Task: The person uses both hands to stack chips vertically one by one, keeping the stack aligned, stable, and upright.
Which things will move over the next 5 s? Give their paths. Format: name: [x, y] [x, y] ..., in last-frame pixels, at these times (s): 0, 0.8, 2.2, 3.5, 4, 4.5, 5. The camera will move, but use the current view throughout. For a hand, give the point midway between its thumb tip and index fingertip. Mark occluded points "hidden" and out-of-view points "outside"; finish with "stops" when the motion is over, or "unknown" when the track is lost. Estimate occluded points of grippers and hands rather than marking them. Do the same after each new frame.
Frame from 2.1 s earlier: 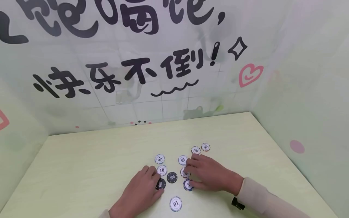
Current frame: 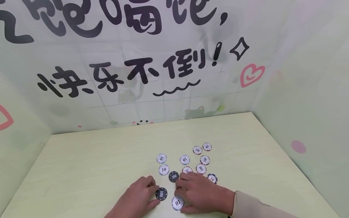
white 10 poker chip: [178, 203] [177, 202] [169, 193] [161, 194] stops
right hand: [173, 202] [173, 199] [165, 192] [157, 193] [162, 191] [179, 181] [197, 175]

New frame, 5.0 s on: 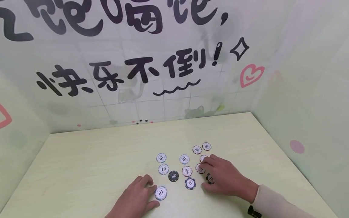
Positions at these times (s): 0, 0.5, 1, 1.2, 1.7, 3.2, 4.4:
dark blue 10 poker chip: [211, 179] [211, 179] [212, 179] [211, 179] [212, 178] [197, 172] [171, 186]
right hand: [196, 175] [207, 176] [207, 178] [206, 179] [207, 178] [193, 173] [167, 186]

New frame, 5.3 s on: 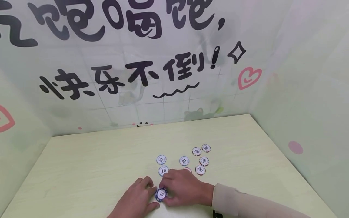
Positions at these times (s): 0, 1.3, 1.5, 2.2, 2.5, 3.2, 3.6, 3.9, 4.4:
right hand: [158, 194] [173, 183] [178, 181] [188, 186] [187, 185] [187, 184] [186, 182] [185, 182] [183, 182]

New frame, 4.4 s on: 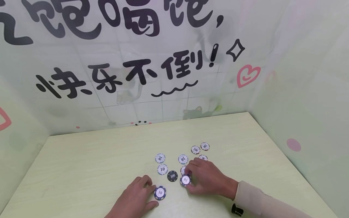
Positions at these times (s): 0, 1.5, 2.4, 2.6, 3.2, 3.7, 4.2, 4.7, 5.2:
dark blue 10 poker chip: [185, 180] [163, 191] [160, 193] stops
right hand: [182, 180] [160, 191] [158, 192] [158, 192] [163, 187] [168, 180] [168, 177] stops

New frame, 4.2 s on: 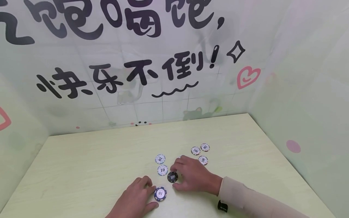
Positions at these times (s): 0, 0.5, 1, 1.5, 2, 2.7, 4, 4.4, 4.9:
black 100 poker chip: [173, 177] [172, 177] [173, 178] [172, 178] [169, 183] [163, 191] [160, 193] stops
right hand: [168, 177] [167, 176] [167, 177] [166, 179] [163, 183] [158, 191] [156, 194] [157, 194] [167, 189]

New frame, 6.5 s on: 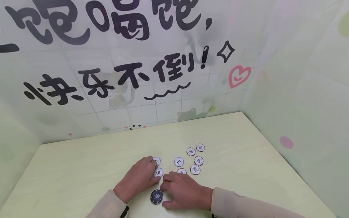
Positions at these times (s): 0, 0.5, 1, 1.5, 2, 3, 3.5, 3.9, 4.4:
white 10 poker chip: [158, 173] [156, 175] [153, 176] [154, 179] [153, 184] [156, 195] stops
left hand: [152, 174] [149, 177] [148, 178] [147, 179] [147, 186] [151, 197] [151, 198] [151, 196] [146, 183]

